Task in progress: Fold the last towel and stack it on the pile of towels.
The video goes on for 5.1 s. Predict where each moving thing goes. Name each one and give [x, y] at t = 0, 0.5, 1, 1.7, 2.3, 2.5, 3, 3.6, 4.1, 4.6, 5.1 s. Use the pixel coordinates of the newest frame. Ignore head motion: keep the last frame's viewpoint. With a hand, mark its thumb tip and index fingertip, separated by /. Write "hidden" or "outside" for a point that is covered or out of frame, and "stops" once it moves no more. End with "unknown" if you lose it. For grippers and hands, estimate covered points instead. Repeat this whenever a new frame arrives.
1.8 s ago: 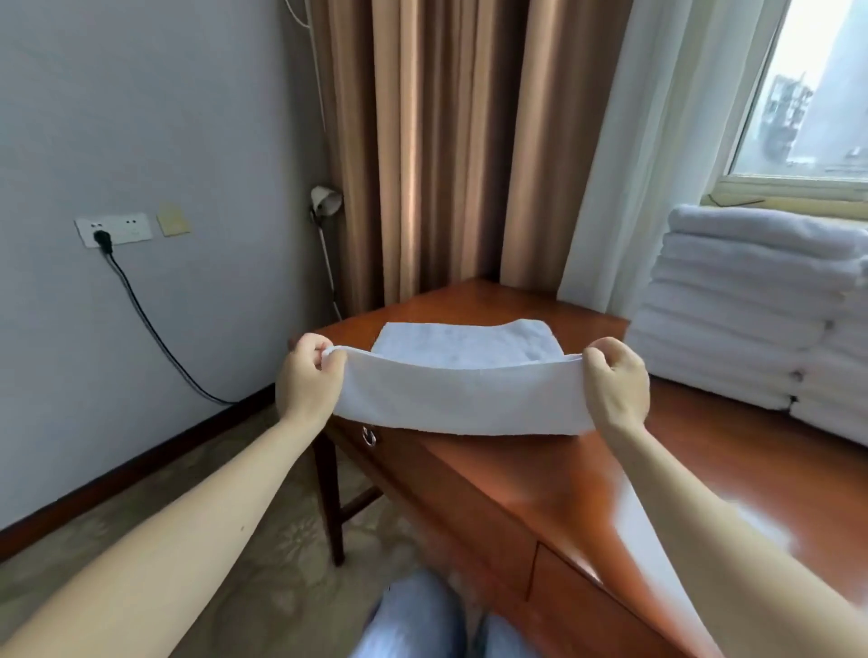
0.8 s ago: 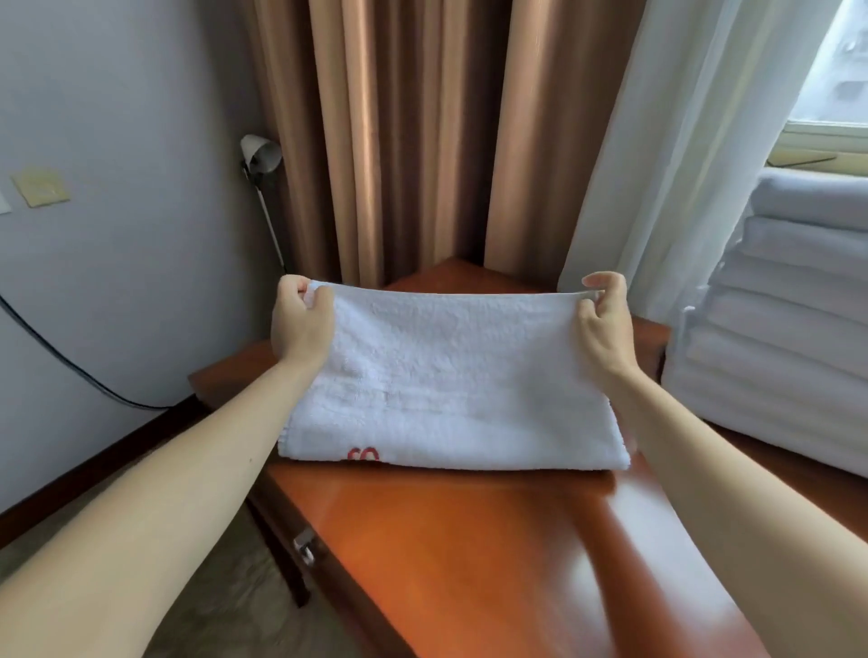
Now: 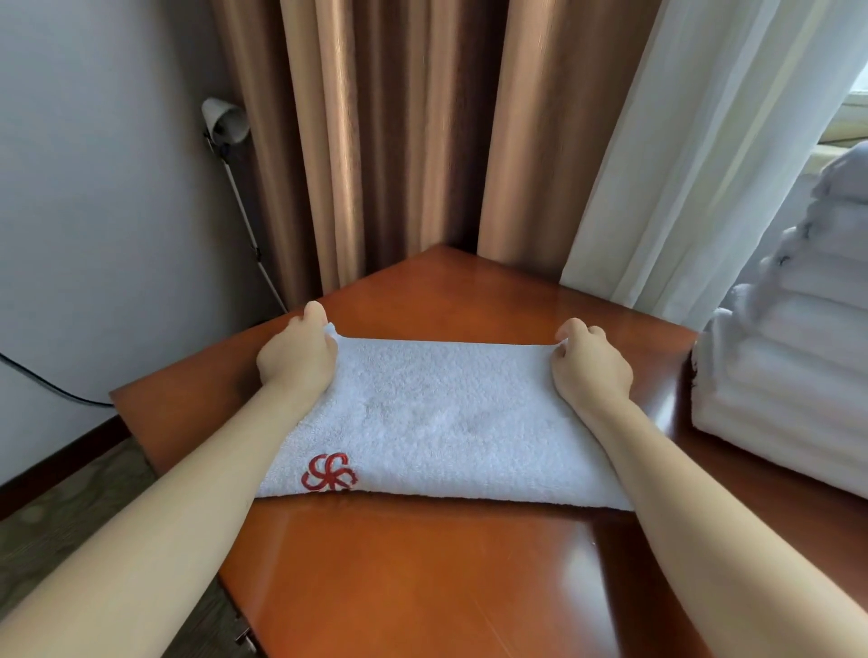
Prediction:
white towel with red logo: [445, 421] [445, 417] [444, 427] [445, 435] [476, 486] [468, 484] [473, 487] [473, 487] [475, 541] [477, 484] [468, 436]
left hand: [315, 325]/[315, 326] [318, 375]/[291, 337] [280, 451]/[267, 417] [333, 451]/[363, 453] [442, 446]/[440, 449] [446, 451]/[453, 417] [439, 488]/[461, 491] outside outside [334, 467]/[306, 509] [383, 341]/[356, 381]
right hand: [573, 343]/[565, 337] [579, 381]/[599, 349] [621, 474]/[627, 427] [642, 510]/[589, 492] [528, 554]/[490, 565] [494, 599]/[453, 577] [550, 586]/[525, 521] outside outside [674, 578]/[624, 536] [557, 379]/[566, 390]

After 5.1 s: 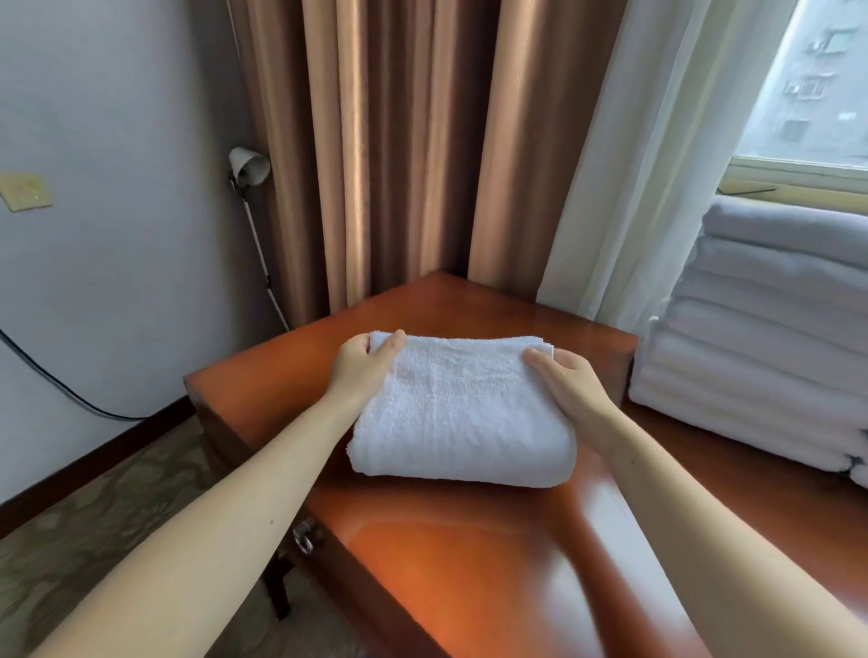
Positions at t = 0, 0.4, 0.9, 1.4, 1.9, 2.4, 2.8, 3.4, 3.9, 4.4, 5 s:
white towel with red logo: [461, 410] [460, 422] [461, 422] [463, 423] [464, 443] [466, 468] [464, 501] [677, 570] outside outside outside
left hand: [400, 330]/[381, 358] [406, 354]/[380, 363] [418, 356]/[398, 368] [392, 392]/[362, 370] [404, 438]/[404, 414] [396, 486]/[407, 424] [391, 517]/[420, 433] [578, 548]/[610, 440] outside outside outside
right hand: [524, 354]/[530, 363] [519, 372]/[543, 381] [512, 369]/[553, 385] [537, 399]/[547, 394] [535, 441]/[525, 440] [541, 501]/[525, 437] [542, 551]/[523, 457] outside/[793, 544] outside outside outside

